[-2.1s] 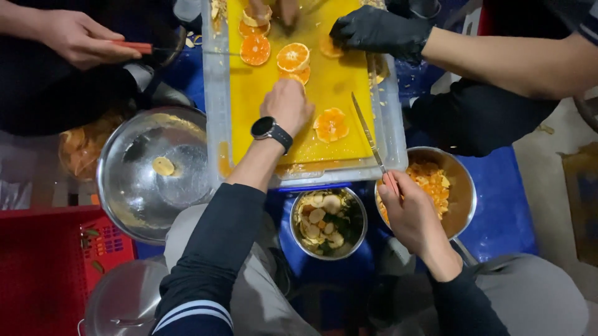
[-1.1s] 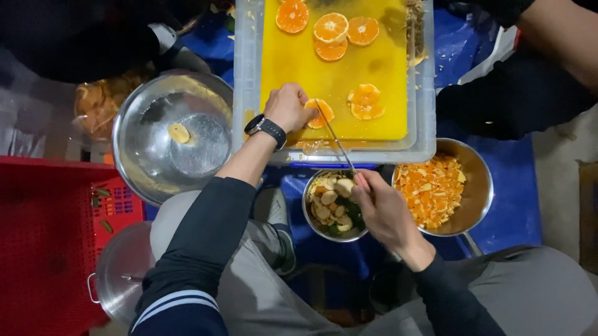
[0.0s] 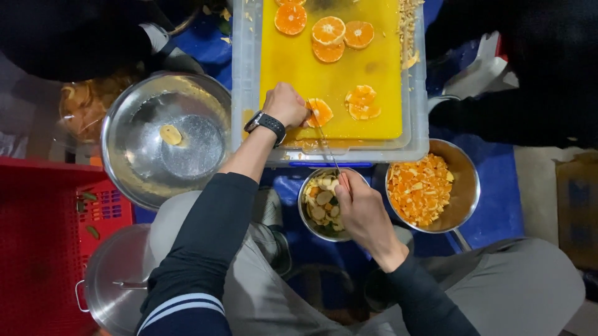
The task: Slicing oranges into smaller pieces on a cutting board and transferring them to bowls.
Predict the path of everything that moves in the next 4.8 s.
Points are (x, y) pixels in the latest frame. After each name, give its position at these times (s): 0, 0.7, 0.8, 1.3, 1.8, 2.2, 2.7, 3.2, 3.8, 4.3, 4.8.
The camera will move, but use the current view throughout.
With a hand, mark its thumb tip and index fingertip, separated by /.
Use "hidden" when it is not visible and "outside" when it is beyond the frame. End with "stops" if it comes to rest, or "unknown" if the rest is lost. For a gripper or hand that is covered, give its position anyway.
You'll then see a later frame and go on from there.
knife with orange-red handle: (332, 159) (364, 181) (364, 183) (355, 144) (343, 129) (360, 154) (422, 140) (428, 147) (407, 132) (375, 147) (380, 142)
orange slice with pale rim: (318, 112) (316, 112) (317, 113) (328, 109) (329, 107) (334, 107) (314, 106) (303, 92) (353, 95) (367, 88) (366, 81)
chopped orange slice: (363, 103) (363, 103) (363, 103) (363, 103) (363, 103) (363, 103) (363, 103) (363, 103) (374, 98) (376, 89) (376, 83)
left hand: (305, 113)/(302, 111) (290, 107)/(315, 82) (295, 116)/(325, 97) (330, 127)/(318, 101) (327, 125)/(325, 102) (328, 123)/(324, 102) (311, 122)/(308, 97) (304, 98)/(296, 87) (354, 105)/(357, 85) (374, 86)/(368, 77) (365, 81)/(368, 71)
right hand: (337, 183)/(335, 171) (376, 225)/(375, 210) (376, 225)/(372, 211) (358, 172)/(356, 163) (345, 157)/(343, 157) (359, 178)/(356, 175) (431, 176)/(428, 162) (428, 173)/(422, 163) (410, 163)/(409, 149) (387, 159)/(374, 156) (384, 152)/(375, 157)

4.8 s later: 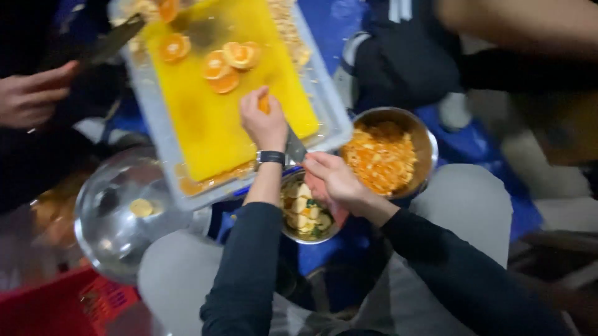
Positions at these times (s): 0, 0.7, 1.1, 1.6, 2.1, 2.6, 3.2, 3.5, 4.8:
knife with orange-red handle: (298, 151) (414, 181) (414, 177) (383, 144) (315, 146) (269, 157) (261, 164) (255, 161) (246, 163)
orange slice with pale rim: (263, 103) (367, 138) hidden hidden hidden hidden hidden hidden hidden
chopped orange slice: (265, 104) (372, 136) hidden hidden hidden hidden hidden hidden hidden
peeled deep-orange slice: (198, 60) (198, 60) (198, 60) (198, 60) (228, 70) (237, 137) (245, 136) (244, 139) (245, 131)
left hand: (271, 100)/(269, 90) (375, 138)/(378, 133) (364, 164)/(366, 152) (334, 134)/(337, 135) (230, 86)/(218, 53) (242, 146)/(218, 135) (239, 135)/(227, 142) (238, 138)/(226, 143) (221, 136)/(228, 143)
right hand: (306, 158)/(300, 166) (419, 192)/(412, 197) (422, 184)/(414, 197) (395, 178)/(392, 175) (324, 179)/(330, 163) (277, 183)/(284, 171) (273, 188)/(278, 182) (264, 186)/(272, 186) (258, 186)/(266, 185)

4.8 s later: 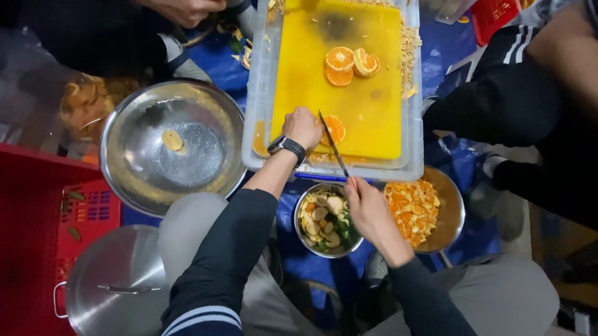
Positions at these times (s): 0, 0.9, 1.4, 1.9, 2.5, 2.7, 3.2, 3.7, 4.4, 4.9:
knife with orange-red handle: (339, 161) (375, 170) (359, 165) (355, 169) (353, 168) (347, 148) (366, 156) (401, 155) (397, 153) (360, 164)
peeled deep-orange slice: (332, 131) (341, 131) (343, 131) (346, 134) (346, 132) (347, 130) (348, 131) (352, 129) stops
orange slice with white center: (339, 59) (339, 59) (339, 59) (339, 59) (339, 59) (339, 59) (339, 59) (339, 59) (338, 43) (321, 117)
left hand: (314, 125)/(316, 134) (335, 146)/(331, 122) (341, 144)/(340, 126) (340, 146)/(340, 128) (335, 143)/(332, 131) (331, 144)/(332, 129) (336, 154)/(333, 121) (347, 146)/(338, 115) (325, 49)/(317, 44) (307, 104)/(301, 109)
right hand: (346, 186)/(343, 188) (375, 190)/(369, 197) (359, 195)/(359, 190) (354, 199)/(348, 202) (354, 193)/(348, 196) (349, 169)/(343, 171) (367, 185)/(365, 188) (402, 184)/(401, 179) (404, 185)/(395, 180) (365, 191)/(363, 187)

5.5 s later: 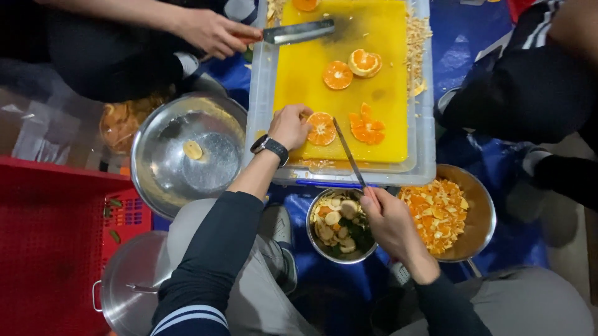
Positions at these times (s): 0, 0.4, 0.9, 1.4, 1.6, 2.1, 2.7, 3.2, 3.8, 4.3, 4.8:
knife with orange-red handle: (355, 168) (345, 162) (359, 168) (364, 163) (363, 173) (363, 165) (337, 162) (331, 149) (322, 149) (345, 170) (360, 169)
left hand: (307, 128)/(309, 115) (310, 124)/(312, 115) (314, 125)/(314, 115) (309, 123)/(314, 113) (304, 117)/(308, 112) (304, 121)/(306, 119) (311, 121)/(308, 118) (311, 122)/(309, 120) (305, 118)/(307, 124) (293, 119)/(309, 101) (319, 149)/(322, 117)
right hand: (361, 197)/(360, 194) (352, 192)/(350, 191) (375, 174)/(369, 199) (381, 179)/(387, 197) (387, 195)/(385, 196) (383, 191)/(382, 204) (340, 190)/(339, 186) (333, 172)/(337, 174) (327, 172)/(326, 178) (356, 202)/(353, 201) (363, 195)/(362, 192)

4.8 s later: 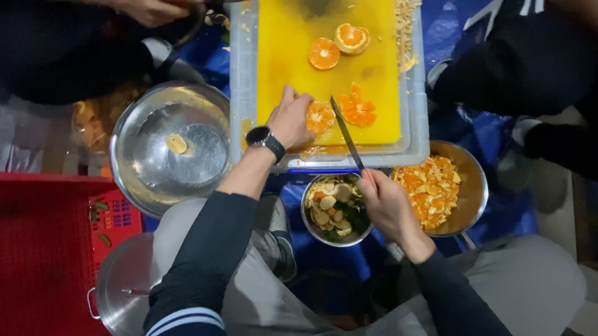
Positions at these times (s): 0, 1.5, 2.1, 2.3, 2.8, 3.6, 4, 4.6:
knife with orange-red handle: (354, 154) (332, 138) (340, 138) (336, 140) (331, 147) (374, 126) (399, 137) (374, 144)
peeled deep-orange slice: (356, 107) (356, 107) (356, 107) (356, 107) (356, 107) (356, 107) (356, 107) (359, 93)
orange slice with white center: (320, 117) (319, 109) (320, 111) (319, 113) (322, 112) (327, 107) (331, 103) (357, 92)
left hand: (310, 136)/(310, 101) (321, 126)/(317, 100) (321, 126)/(316, 103) (321, 132)/(311, 105) (313, 129)/(309, 114) (306, 123)/(299, 106) (331, 97)/(330, 82) (363, 92)/(362, 70)
right hand: (359, 181)/(358, 177) (333, 167)/(336, 174) (341, 161)/(343, 165) (336, 167)/(338, 169) (334, 175)/(335, 175) (374, 153)/(374, 158) (401, 158)/(395, 166) (379, 155)/(367, 166)

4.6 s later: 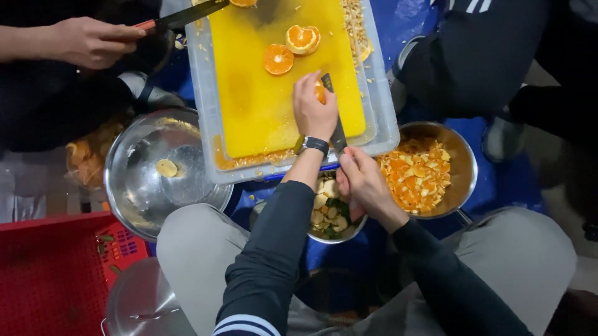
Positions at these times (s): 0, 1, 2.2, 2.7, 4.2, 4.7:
knife with orange-red handle: (339, 140) (330, 151) (418, 176) (444, 193) (340, 148) (496, 178)
peeled deep-orange slice: (321, 93) (312, 96) (402, 110) (407, 145) hidden hidden
orange slice with white center: (319, 93) (309, 96) (401, 111) (406, 145) hidden hidden
left hand: (326, 92)/(321, 71) (319, 91)/(312, 82) (411, 109)/(410, 95) (417, 146)/(418, 139) (317, 92)/(318, 79) (449, 126)/(460, 117)
right hand: (345, 150)/(336, 163) (341, 159)/(328, 161) (429, 185)/(421, 179) (454, 202)/(438, 207) (350, 156)/(346, 174) (508, 194)/(500, 216)

